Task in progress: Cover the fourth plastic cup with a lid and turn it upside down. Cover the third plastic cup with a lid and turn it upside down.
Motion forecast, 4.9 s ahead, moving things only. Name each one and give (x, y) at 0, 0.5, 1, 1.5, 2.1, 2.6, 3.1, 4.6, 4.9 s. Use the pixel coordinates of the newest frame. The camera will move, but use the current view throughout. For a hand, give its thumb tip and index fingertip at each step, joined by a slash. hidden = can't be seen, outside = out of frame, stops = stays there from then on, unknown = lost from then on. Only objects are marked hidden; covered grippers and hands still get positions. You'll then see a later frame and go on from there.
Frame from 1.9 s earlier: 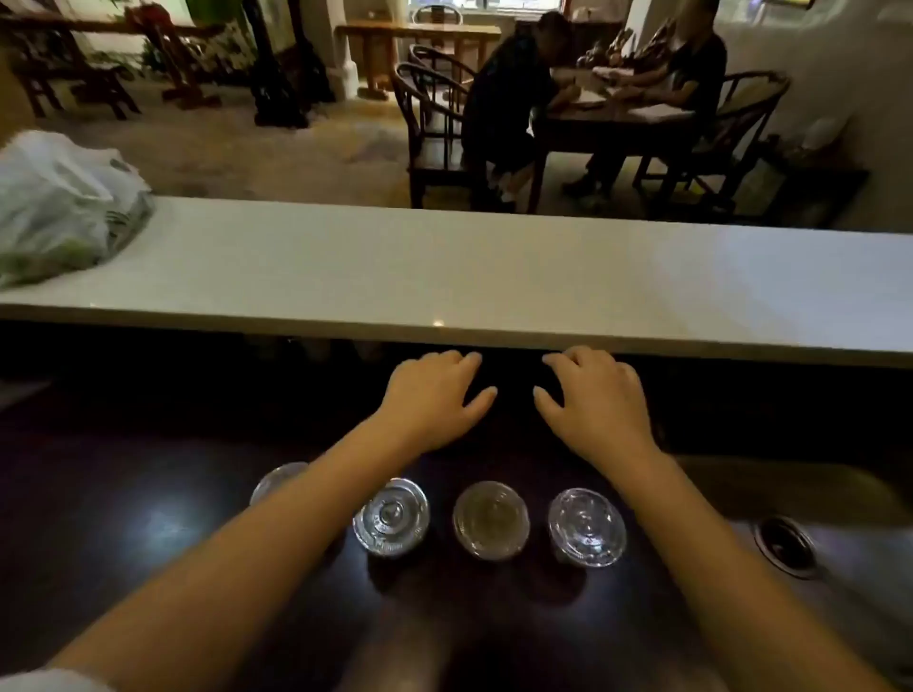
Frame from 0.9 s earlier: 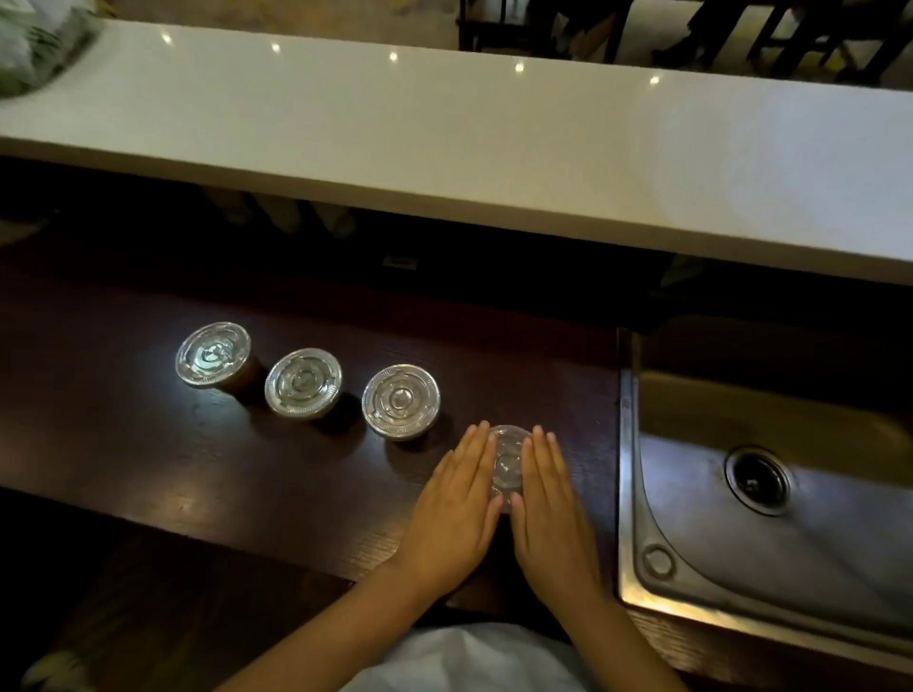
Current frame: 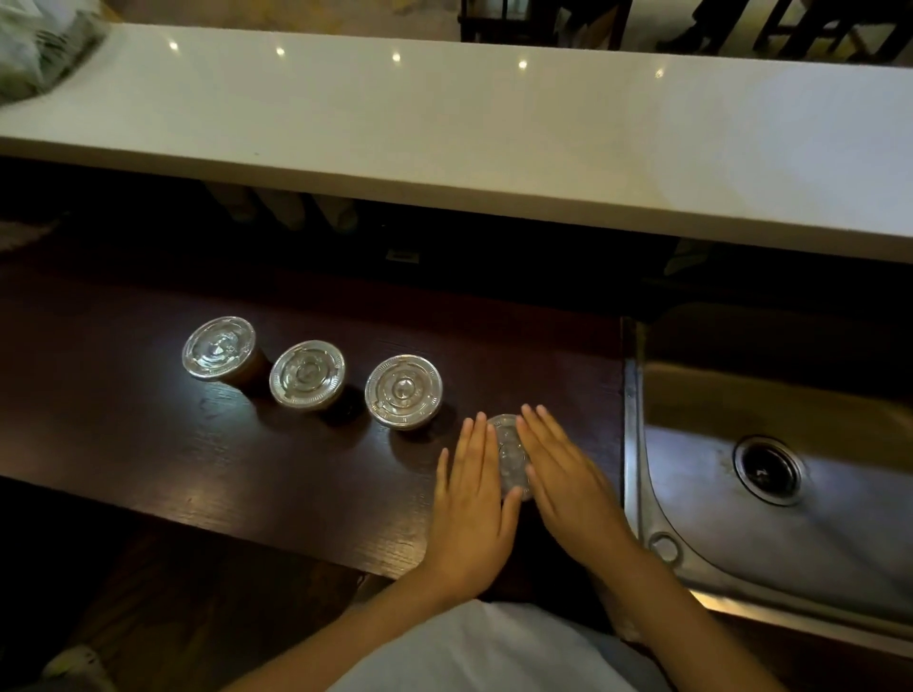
lidded plastic cup of amber drink: (509, 457) (511, 456) (515, 457) (530, 403) (548, 385) (524, 431) (536, 406) (521, 422) (521, 422)
left hand: (517, 484)/(487, 420) (515, 480)/(491, 417) (520, 486)/(494, 413) (481, 442)/(511, 441) (528, 434)/(534, 364) (523, 490)/(536, 419) (502, 453)/(510, 416) (392, 406)/(394, 362) (391, 421)/(387, 388)
right hand: (531, 460)/(525, 414) (529, 466)/(526, 412) (539, 477)/(535, 473) (557, 428)/(556, 411) (578, 409)/(573, 389) (541, 453)/(528, 437) (576, 416)/(575, 397) (435, 395)/(433, 359) (411, 400)/(417, 351)

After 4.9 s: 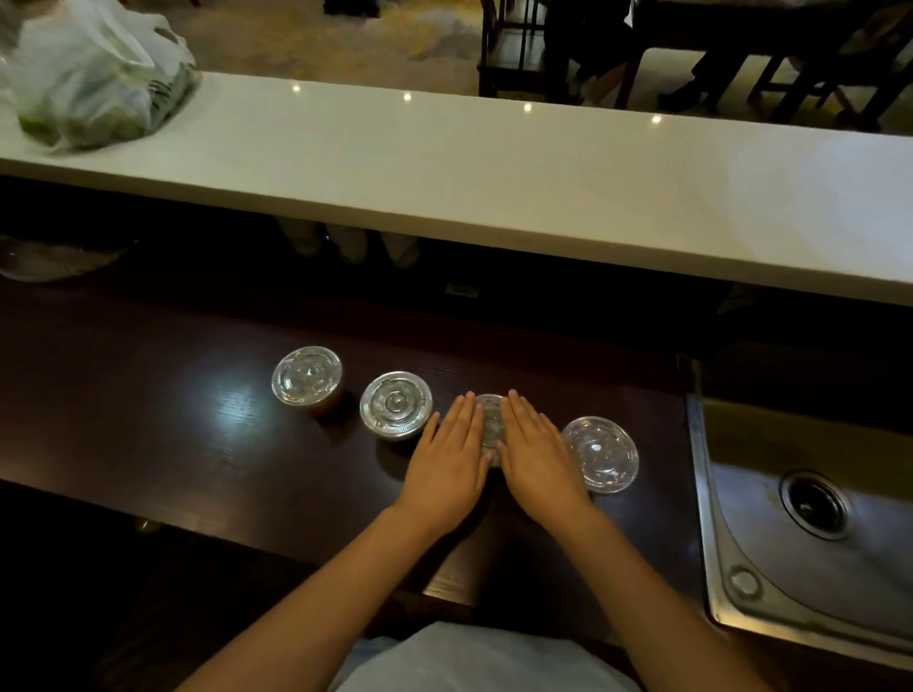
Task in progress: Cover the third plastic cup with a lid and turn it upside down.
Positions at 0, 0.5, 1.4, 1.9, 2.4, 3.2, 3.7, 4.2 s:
lidded plastic cup of brown drink: (491, 428) (484, 485) (477, 496) (477, 496) (472, 485) (479, 390) (459, 439) (461, 441)
left hand: (482, 453)/(470, 421) (470, 514)/(473, 462) (469, 523)/(460, 465) (484, 528)/(467, 455) (475, 514)/(444, 442) (421, 448)/(441, 395) (448, 479)/(474, 420) (454, 488)/(480, 428)
right hand: (501, 433)/(505, 386) (490, 507)/(506, 458) (496, 517)/(502, 462) (495, 522)/(498, 464) (492, 502)/(488, 499) (527, 408)/(532, 387) (478, 462)/(471, 447) (478, 464)/(466, 450)

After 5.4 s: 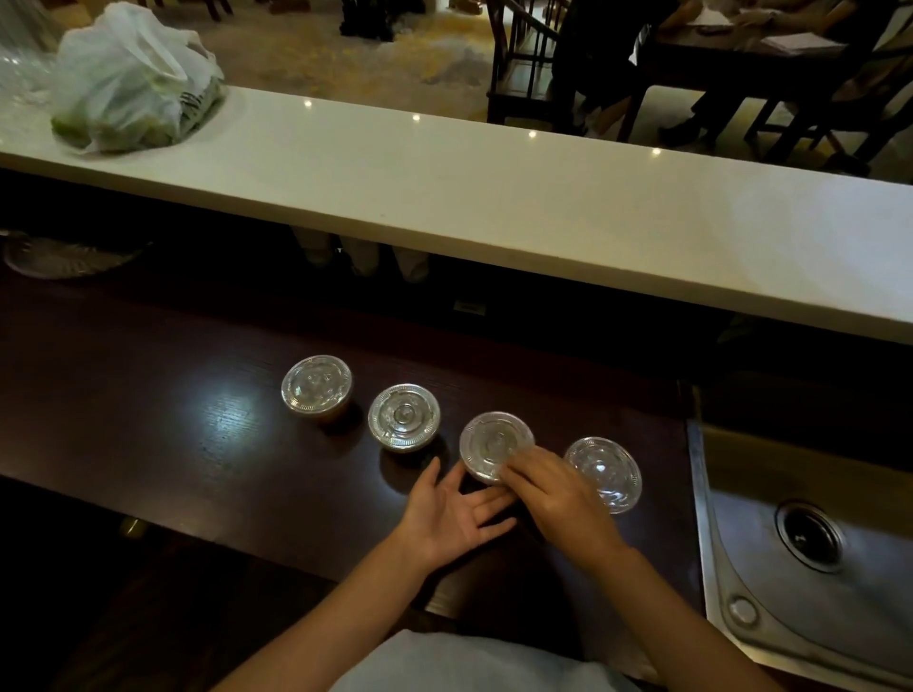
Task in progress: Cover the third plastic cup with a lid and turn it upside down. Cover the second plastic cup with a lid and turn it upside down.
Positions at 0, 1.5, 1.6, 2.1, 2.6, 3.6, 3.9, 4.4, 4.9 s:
lidded plastic cup of dark green drink: (404, 418) (365, 466) (363, 468) (356, 490) (362, 483) (351, 452) (326, 415) (324, 434) (336, 443)
left hand: (446, 453)/(486, 450) (361, 495)/(365, 438) (359, 495)/(361, 438) (343, 486)/(356, 429) (360, 515)/(362, 462) (347, 499)/(349, 475) (281, 449)/(311, 426) (252, 482)/(308, 406) (297, 484)/(339, 411)
right hand: (517, 479)/(505, 463) (375, 495)/(398, 452) (374, 496)/(396, 454) (392, 500)/(398, 488) (372, 511)/(384, 458) (365, 471)/(365, 466) (362, 432)/(365, 415) (376, 450)/(368, 445) (371, 466)/(361, 458)

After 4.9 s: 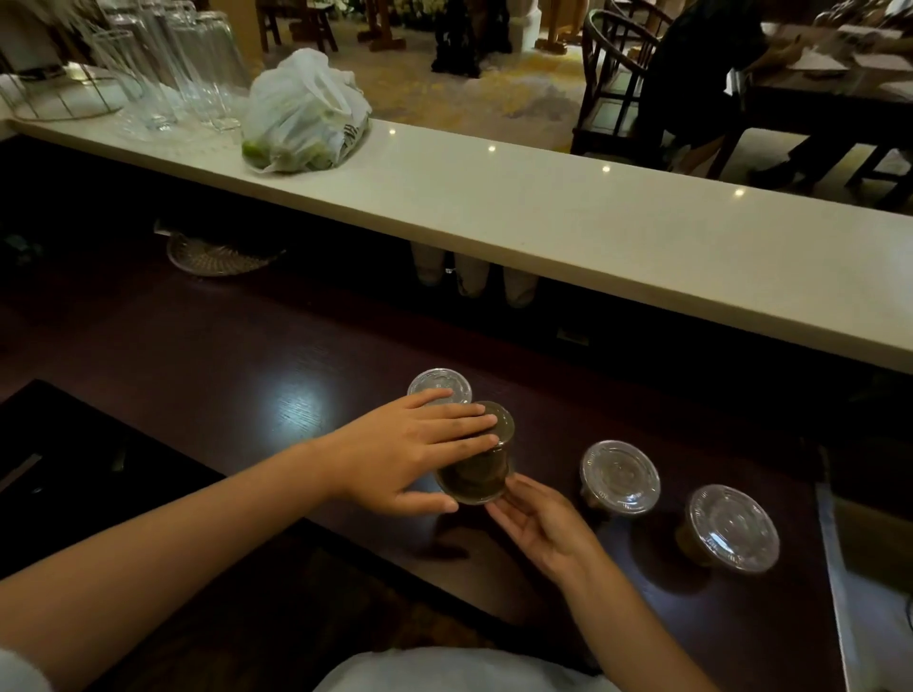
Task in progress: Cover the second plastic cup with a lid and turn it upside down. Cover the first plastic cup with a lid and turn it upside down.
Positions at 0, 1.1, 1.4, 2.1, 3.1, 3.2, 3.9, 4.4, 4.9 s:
lidded plastic cup of dark green drink: (478, 454) (529, 439) (531, 438) (519, 436) stops
lidded plastic cup of reddish drink: (439, 390) (439, 390) (439, 390) (425, 413) (405, 421) (406, 422) (406, 423) (399, 406) (391, 353)
left hand: (467, 488)/(495, 424) (477, 456)/(527, 470) (475, 448)/(512, 460) (410, 420)/(420, 380) (397, 454)/(409, 413) (397, 459)/(408, 415) (391, 449)/(389, 384) (384, 433)/(394, 424) (324, 365)/(357, 338)
right hand: (500, 481)/(491, 471) (545, 481)/(542, 470) (533, 482)/(533, 468) (425, 421)/(448, 391) (416, 427)/(434, 393) (409, 432)/(430, 397) (396, 468)/(408, 423) (398, 411)/(402, 410) (431, 367)/(437, 358)

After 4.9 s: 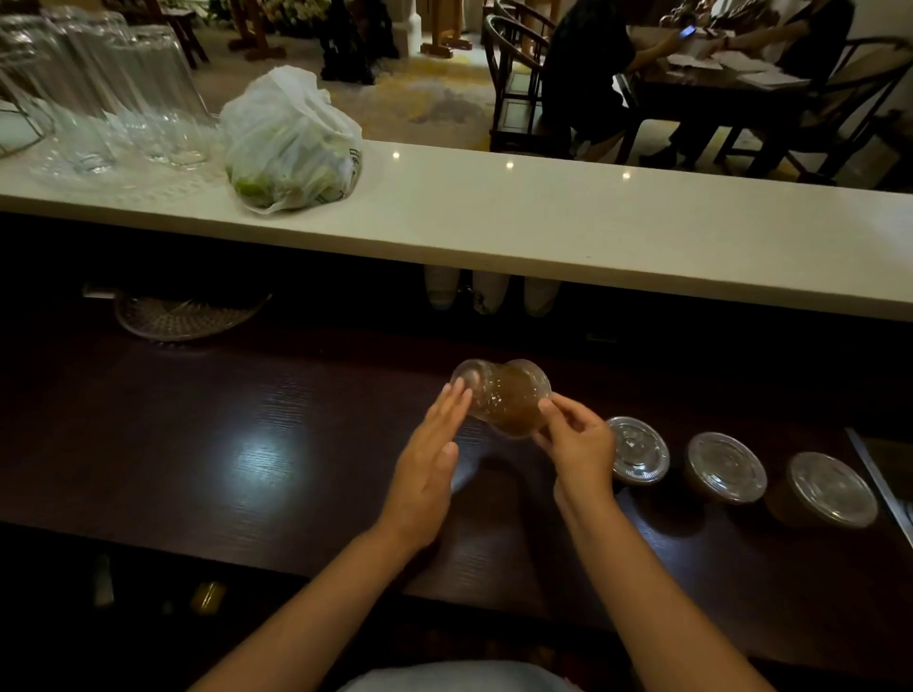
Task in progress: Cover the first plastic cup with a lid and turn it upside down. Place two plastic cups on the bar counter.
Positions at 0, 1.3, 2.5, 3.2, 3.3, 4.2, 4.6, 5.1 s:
lidded plastic cup of dark green drink: (635, 454) (635, 454) (635, 454) (627, 450) (625, 449) (656, 241) (626, 183) (617, 182)
lidded plastic cup of reddish drink: (504, 397) (521, 412) (524, 449) (529, 446) (529, 446) (576, 237) (563, 184) (561, 175)
left hand: (458, 429)/(472, 389) (453, 445)/(497, 450) (464, 456)/(468, 453) (536, 478)/(554, 416) (536, 476)/(552, 416) (588, 259)/(600, 191) (582, 189)/(584, 141) (581, 171)/(580, 132)
right hand: (540, 402)/(540, 391) (550, 416)/(549, 395) (558, 502)/(552, 450) (606, 475)/(604, 409) (605, 472)/(603, 409) (639, 265)/(641, 202) (609, 180)/(617, 140) (602, 171)/(609, 142)

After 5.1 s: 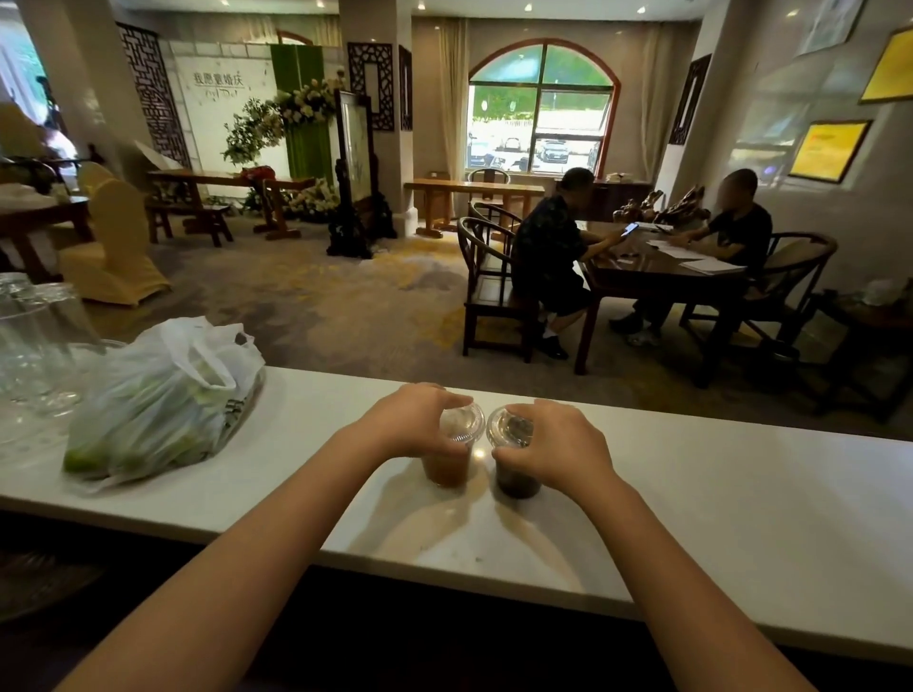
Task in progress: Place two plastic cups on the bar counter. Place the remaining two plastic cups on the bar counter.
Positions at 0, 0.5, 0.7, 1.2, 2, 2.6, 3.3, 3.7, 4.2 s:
lidded plastic cup of amber drink: outside outside outside outside outside outside outside (787, 502) (728, 484)
lidded plastic cup of brown drink: outside outside outside outside outside outside (735, 691) (676, 505) (640, 474)
left hand: (468, 444)/(472, 393) (468, 450)/(473, 397) (476, 441)/(470, 383) outside outside outside outside/(721, 651) (692, 533)/(671, 467) (652, 494)/(628, 446)
right hand: (491, 447)/(504, 406) (494, 458)/(500, 407) (508, 436)/(520, 398) outside/(584, 691) outside outside outside/(868, 691) (768, 515)/(792, 456) (711, 495)/(722, 446)

